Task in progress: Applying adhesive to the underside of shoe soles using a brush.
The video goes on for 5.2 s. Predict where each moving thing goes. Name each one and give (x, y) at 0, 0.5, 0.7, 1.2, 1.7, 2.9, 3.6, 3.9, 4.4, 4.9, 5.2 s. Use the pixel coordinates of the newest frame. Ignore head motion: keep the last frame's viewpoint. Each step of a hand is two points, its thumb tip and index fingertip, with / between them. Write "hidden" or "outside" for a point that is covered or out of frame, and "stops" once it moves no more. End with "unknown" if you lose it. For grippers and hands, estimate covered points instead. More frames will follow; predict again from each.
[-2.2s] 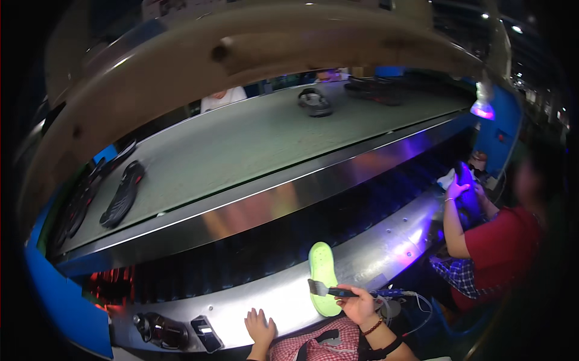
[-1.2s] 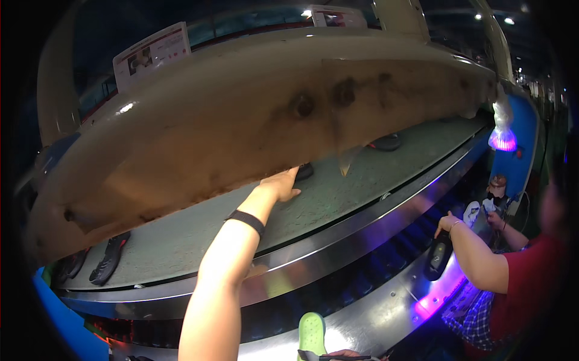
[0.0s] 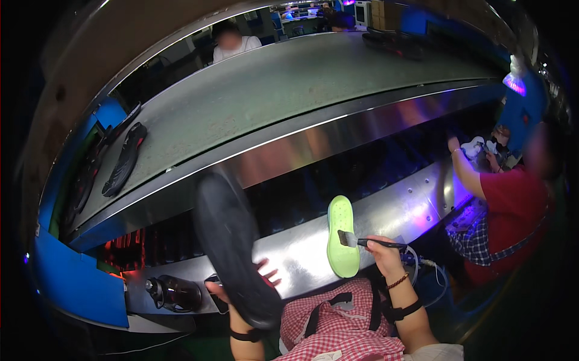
black-handled glue brush: (366, 243) (322, 249) (310, 242) (315, 294) (309, 288) (327, 303) (341, 288) (331, 284) (334, 303) (349, 293) (353, 287)
black shoe sole with red accent: (233, 248) (297, 268) (296, 271) (267, 261) (290, 267) (233, 269) (234, 265) (250, 243) (307, 246) (318, 274) (316, 277)
left hand: (204, 286)/(253, 261) (256, 273)/(300, 253) (260, 271)/(299, 250) (238, 271)/(272, 248) (249, 275)/(278, 251) (201, 291)/(242, 250) (192, 285)/(233, 243) (235, 303)/(258, 249) (269, 283)/(303, 259) (295, 277)/(312, 272) (281, 282)/(304, 278)
right hand: (369, 244)/(366, 237) (320, 252)/(315, 245) (305, 247)/(300, 239) (310, 299)/(302, 292) (299, 297)/(289, 291) (327, 312)/(318, 308) (343, 299)/(334, 292) (335, 290)/(326, 280) (338, 310)/(326, 308) (355, 302)/(338, 304) (358, 297)/(344, 296)

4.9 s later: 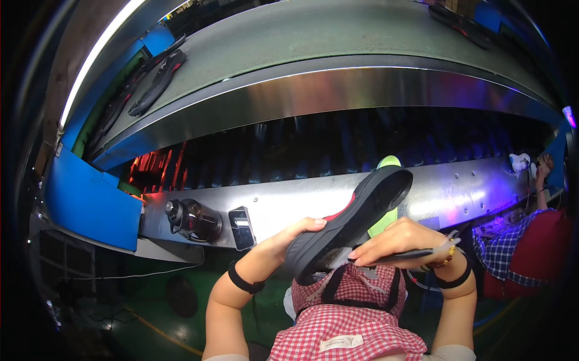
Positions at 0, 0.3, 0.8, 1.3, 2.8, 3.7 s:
black-handled glue brush: (375, 258) (382, 252) (392, 241) (367, 237) (377, 258) (388, 238)
black shoe sole with red accent: (348, 226) (346, 228) (332, 223) (308, 225) (281, 209) (291, 184)
left hand: (322, 222)/(340, 223) (304, 225)/(330, 228) (276, 227)/(297, 223) (274, 201)/(323, 187) (226, 235)/(284, 163) (232, 185)/(294, 147)
right hand: (377, 271)/(360, 267) (383, 266)/(369, 260) (389, 255)/(379, 248) (364, 245)/(358, 233) (374, 268)/(367, 258) (392, 244)/(386, 233)

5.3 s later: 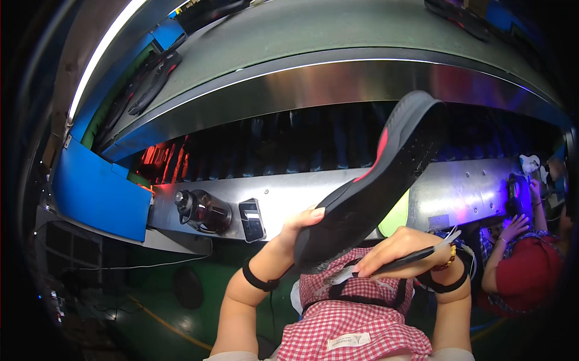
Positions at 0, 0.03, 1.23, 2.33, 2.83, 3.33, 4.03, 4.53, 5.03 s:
black-handled glue brush: (380, 267) (380, 263) (408, 236) (411, 182) (355, 236) (352, 266) (382, 228) (366, 241) (379, 230)
black shoe sole with red accent: (375, 191) (376, 194) (359, 226) (357, 206) (347, 198) (354, 200) stops
left hand: (321, 211)/(354, 203) (325, 210)/(355, 205) (328, 221)/(344, 228) (322, 210)/(349, 210) (319, 206)/(343, 205) stops
right hand: (372, 278)/(361, 270) (371, 275)/(360, 267) (408, 246)/(392, 242) (405, 185)/(402, 175) (350, 245)/(354, 224) (348, 276)/(347, 262) (396, 214)/(376, 219) (362, 247)/(362, 236) (377, 233)/(374, 227)

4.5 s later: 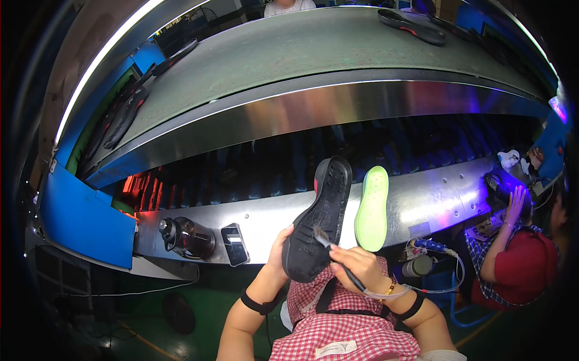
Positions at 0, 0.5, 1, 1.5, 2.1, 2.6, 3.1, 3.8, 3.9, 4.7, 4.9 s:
black-handled glue brush: (338, 258) (350, 247) (343, 255) (348, 247) (427, 217) (398, 221) (399, 225) (394, 227) (394, 227) (384, 226) (388, 220)
black shoe sole with red accent: (319, 220) (322, 219) (317, 223) (317, 225) (192, 77) (176, 84) stops
left hand: (289, 227)/(314, 222) (288, 228)/(316, 224) (284, 230)/(312, 226) (289, 232)/(315, 231) (161, 132)/(192, 97) (237, 135)/(227, 103) (242, 133)/(227, 103) (239, 134)/(228, 102) (240, 134)/(228, 102) (306, 60)/(324, 48) (367, 43)/(377, 31)
right hand: (335, 264)/(334, 254) (348, 250)/(344, 245) (343, 268)/(339, 259) (354, 263)/(348, 254) (431, 230)/(429, 213) (406, 224)/(399, 214) (406, 226)/(400, 218) (400, 228)/(394, 220) (400, 228)/(394, 220) (389, 224)/(377, 220) (389, 215)/(378, 212)

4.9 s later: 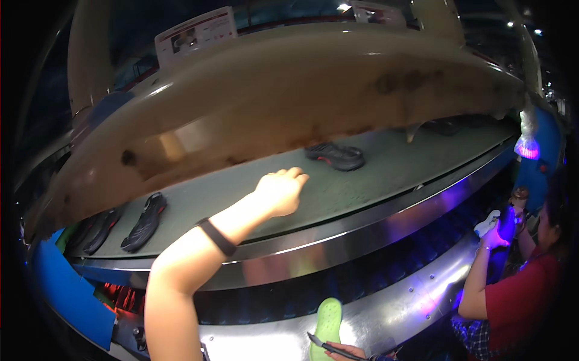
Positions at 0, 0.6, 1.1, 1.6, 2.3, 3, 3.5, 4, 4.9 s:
black-handled glue brush: (335, 349) (349, 349) (350, 349) (325, 355) (285, 341) outside outside outside outside
black shoe sole with red accent: (335, 156) (315, 176) (205, 273) (268, 356) (271, 360) (249, 346) (261, 360) (252, 353) (197, 345)
left hand: (291, 196)/(303, 177) (303, 201)/(289, 196) (184, 327)/(203, 304) outside/(291, 360) (237, 354)/(280, 349) (222, 345)/(254, 334) (225, 352)/(254, 343) (212, 350)/(245, 335) (170, 352)/(211, 336)
right hand: (334, 345)/(325, 343) (352, 344)/(341, 340) (343, 352)/(345, 345) (324, 360)/(322, 350) (280, 344)/(276, 337) outside outside outside outside

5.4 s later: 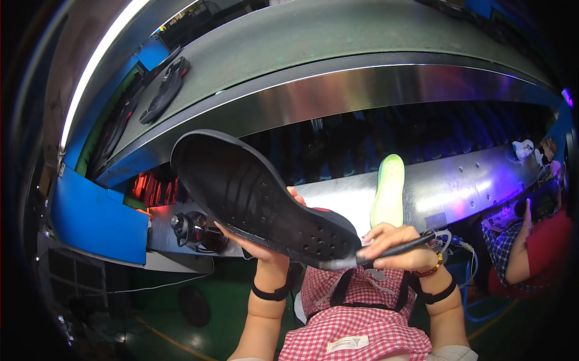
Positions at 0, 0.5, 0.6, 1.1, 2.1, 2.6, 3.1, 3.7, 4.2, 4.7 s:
black-handled glue brush: (378, 254) (364, 267) (369, 260) (380, 274) (391, 236) (361, 228) (363, 276) (361, 277) (371, 260) (387, 255)
black shoe sole with red accent: (262, 204) (298, 165) (332, 167) (365, 223) (340, 226) (326, 233) (298, 224) (285, 220) (268, 221) (271, 219)
left hand: (214, 222)/(273, 181) (284, 239)/(325, 197) (295, 240)/(329, 205) (324, 245)/(347, 231) (265, 237)/(297, 232) (281, 208)/(332, 195) (247, 218)/(291, 190) (227, 230)/(270, 178) (208, 249)/(245, 174) (205, 247)/(247, 168)
right hand: (374, 269)/(366, 256) (362, 277)/(353, 267) (367, 272)/(358, 262) (380, 283)/(363, 281) (392, 249)/(380, 240) (354, 237)/(349, 227) (357, 284)/(351, 277) (354, 287)/(345, 282) (367, 274)/(359, 265) (388, 269)/(379, 258)

